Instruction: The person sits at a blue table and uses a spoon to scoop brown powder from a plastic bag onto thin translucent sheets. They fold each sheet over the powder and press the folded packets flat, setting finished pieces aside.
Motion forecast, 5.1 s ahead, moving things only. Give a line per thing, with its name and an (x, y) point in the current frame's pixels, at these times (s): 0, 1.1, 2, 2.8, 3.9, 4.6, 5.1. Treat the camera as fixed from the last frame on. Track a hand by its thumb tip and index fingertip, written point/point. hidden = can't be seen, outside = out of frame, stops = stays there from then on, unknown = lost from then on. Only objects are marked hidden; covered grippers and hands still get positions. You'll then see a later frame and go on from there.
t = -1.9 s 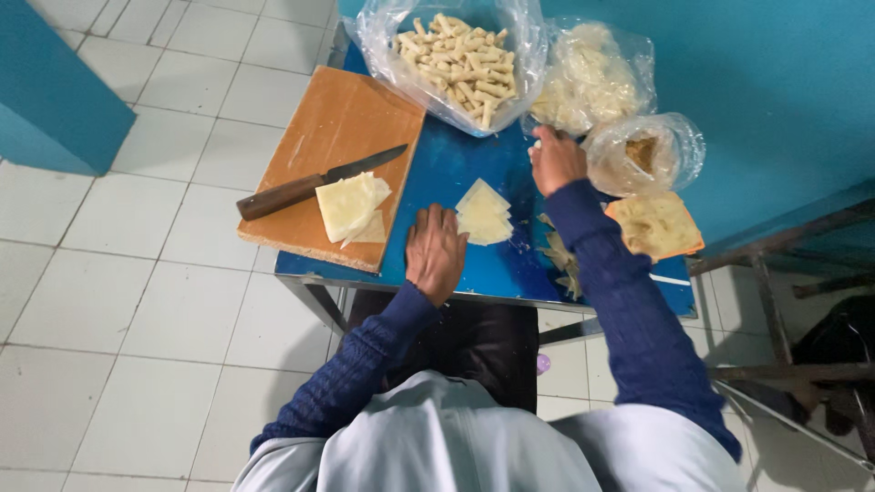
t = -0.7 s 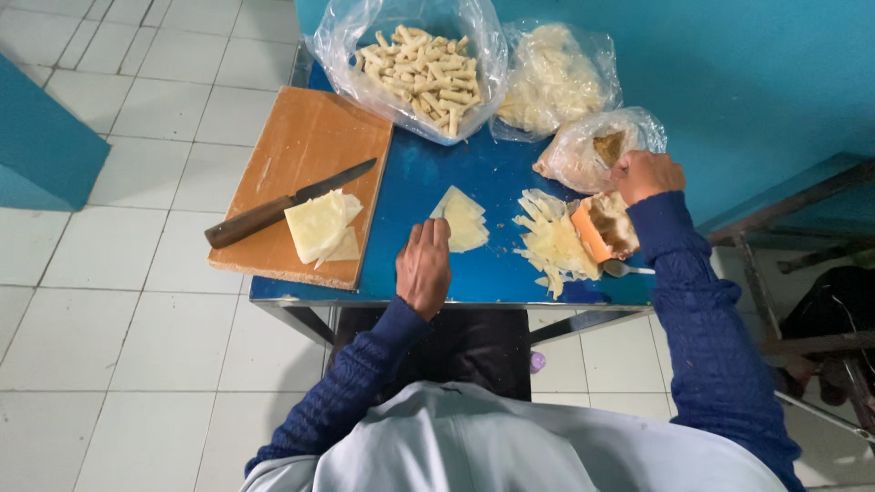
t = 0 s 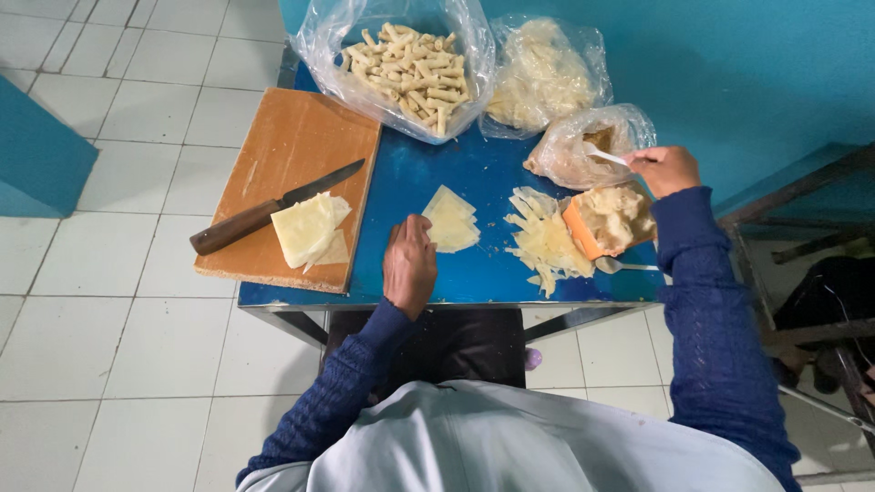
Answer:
white plastic spoon: (610, 157) (563, 198) (482, 240) (613, 164) stops
left hand: (430, 244)/(425, 226) (431, 246)/(427, 240) (433, 238)/(430, 239) (443, 243)/(437, 228) (449, 262)/(445, 234) (437, 227)/(441, 228) (443, 241)/(440, 237)
right hand: (625, 158)/(625, 153) (602, 219)/(592, 209) (517, 248)/(505, 239) (631, 183)/(623, 171) (471, 247)/(467, 242) (463, 230)/(458, 225) (456, 243)/(456, 234)

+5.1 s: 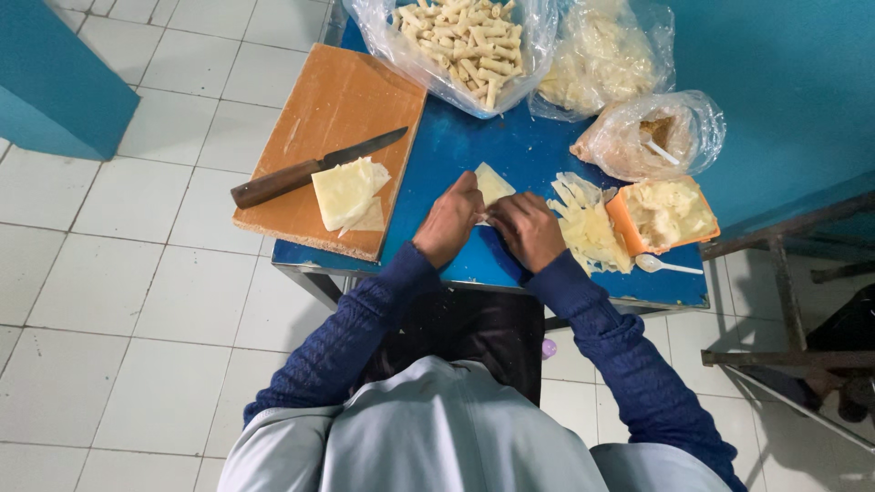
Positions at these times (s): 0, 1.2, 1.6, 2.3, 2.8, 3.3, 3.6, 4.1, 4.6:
thin translucent wrapper sheet: (485, 210) (480, 206) (476, 202) (486, 197) (496, 204) (486, 213) (525, 67) hidden hidden
left hand: (478, 216)/(476, 212) (465, 198)/(469, 195) (465, 209)/(455, 190) (476, 203)/(470, 165) (491, 204)/(491, 195) (476, 205)/(473, 212) (463, 210)/(445, 200) (465, 203)/(462, 197) (469, 208)/(471, 190)
right hand: (490, 219)/(492, 210) (499, 215)/(492, 199) (497, 195)/(481, 174) (511, 186)/(515, 150) (499, 212)/(522, 167) (498, 219)/(504, 184) (541, 70)/(558, 50) (673, 145)/(673, 145) (682, 154)/(676, 149)

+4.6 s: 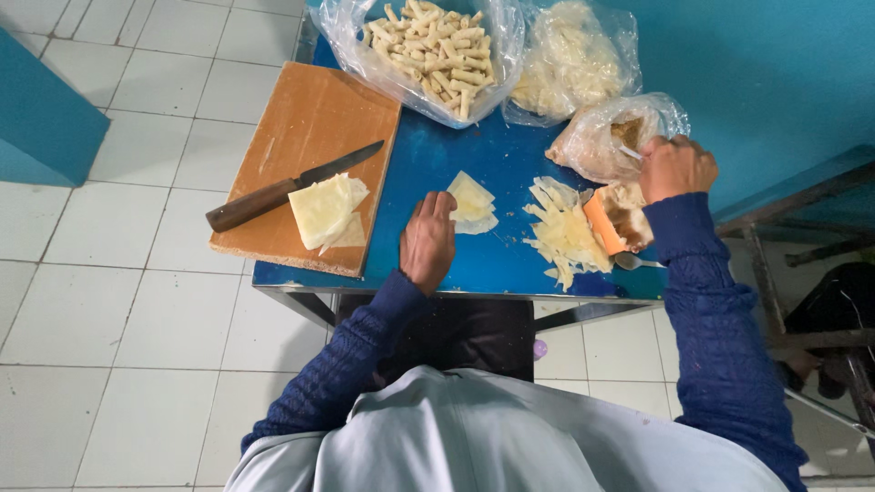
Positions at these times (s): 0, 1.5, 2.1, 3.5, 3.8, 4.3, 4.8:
torn translucent wrapper piece: hidden (538, 240) (445, 254) hidden hidden hidden hidden
left hand: (449, 222)/(450, 205) (542, 249)/(520, 242) (437, 239)/(442, 244) (451, 222)/(435, 208) (447, 223)/(436, 213) (448, 216)/(445, 214) (442, 223)/(444, 217)
right hand: (652, 158)/(646, 153) (552, 245)/(548, 226) (545, 242)/(541, 227) (650, 157)/(651, 156) (668, 143)/(665, 139) (656, 143)/(652, 140) (656, 139)/(649, 136)

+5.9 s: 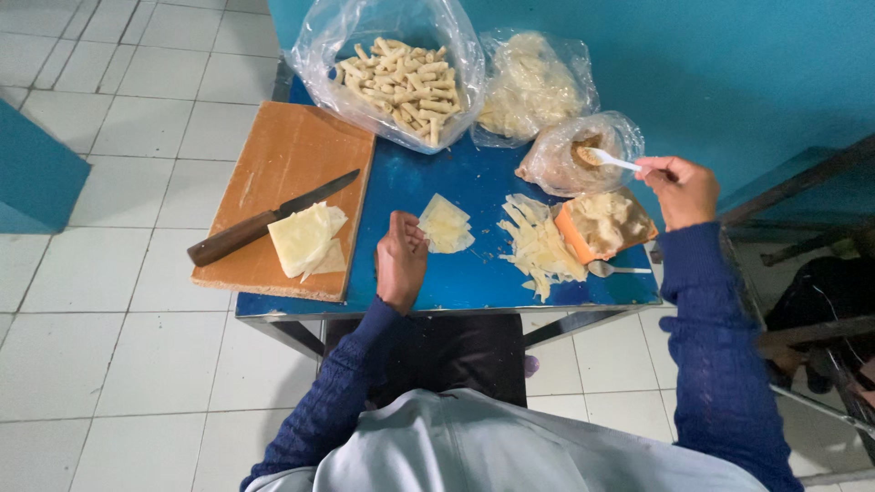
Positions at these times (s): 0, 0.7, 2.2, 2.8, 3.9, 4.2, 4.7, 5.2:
white plastic spoon: (612, 160) (464, 231) (593, 167) stops
left hand: (426, 240)/(414, 221) (425, 240)/(412, 213) (435, 253)/(433, 220) (447, 255)/(440, 227) (442, 233)/(440, 226) (439, 223)/(439, 223) (438, 221)/(437, 222) (429, 233)/(440, 218)
right hand: (646, 171)/(640, 162) (494, 229)/(488, 225) (471, 231)/(477, 228) (465, 245)/(461, 234) (459, 234)/(455, 223) (453, 235)/(455, 225) (448, 230)/(452, 225) (452, 224)/(455, 220)

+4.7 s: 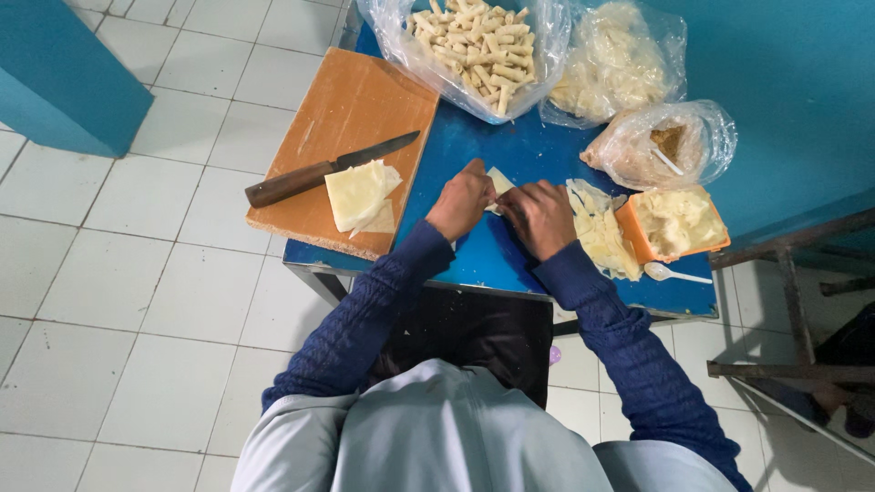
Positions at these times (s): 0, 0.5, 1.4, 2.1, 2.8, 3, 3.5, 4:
left hand: (489, 197)/(487, 198) (479, 208)/(494, 194) (485, 213)/(494, 198) (486, 197)/(486, 196) (490, 198)/(485, 196) (488, 195)/(487, 194) (490, 194)/(490, 196) (478, 229)/(483, 220)

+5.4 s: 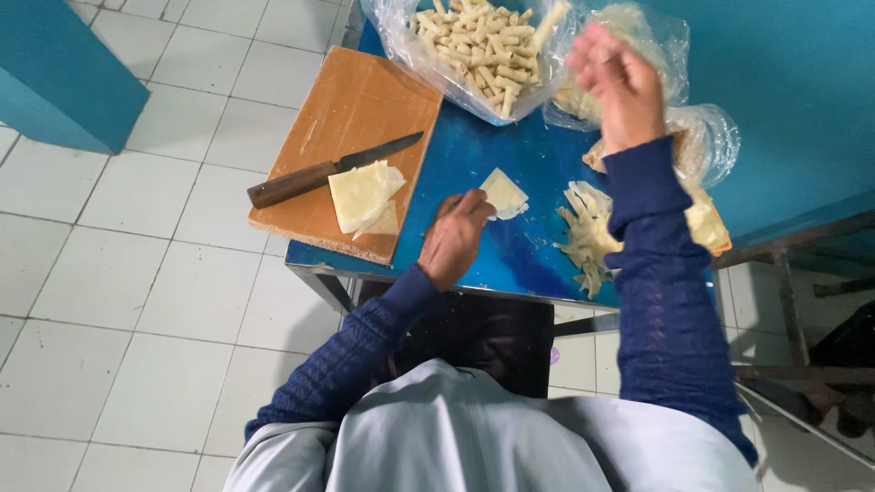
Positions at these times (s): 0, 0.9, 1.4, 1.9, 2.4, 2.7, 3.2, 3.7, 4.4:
white plastic spoon: hidden (669, 168) (669, 164) (705, 152) (591, 191) (533, 204) (527, 208) (718, 164) (690, 172)
left hand: (474, 225)/(491, 209) (483, 208)/(466, 190) (468, 206)/(469, 197) (475, 202)/(481, 196) (480, 205)/(479, 188) (478, 207)/(474, 181) (482, 209)/(477, 181) (478, 208)/(477, 175) (487, 203)/(486, 176)
right hand: (603, 55)/(594, 36) (685, 171)/(684, 170) (681, 164)/(685, 160) (725, 170)/(720, 162) (624, 213)/(613, 202) (558, 212)/(551, 206) (566, 218)/(556, 210) (748, 198)/(739, 200) (527, 206)/(533, 204)

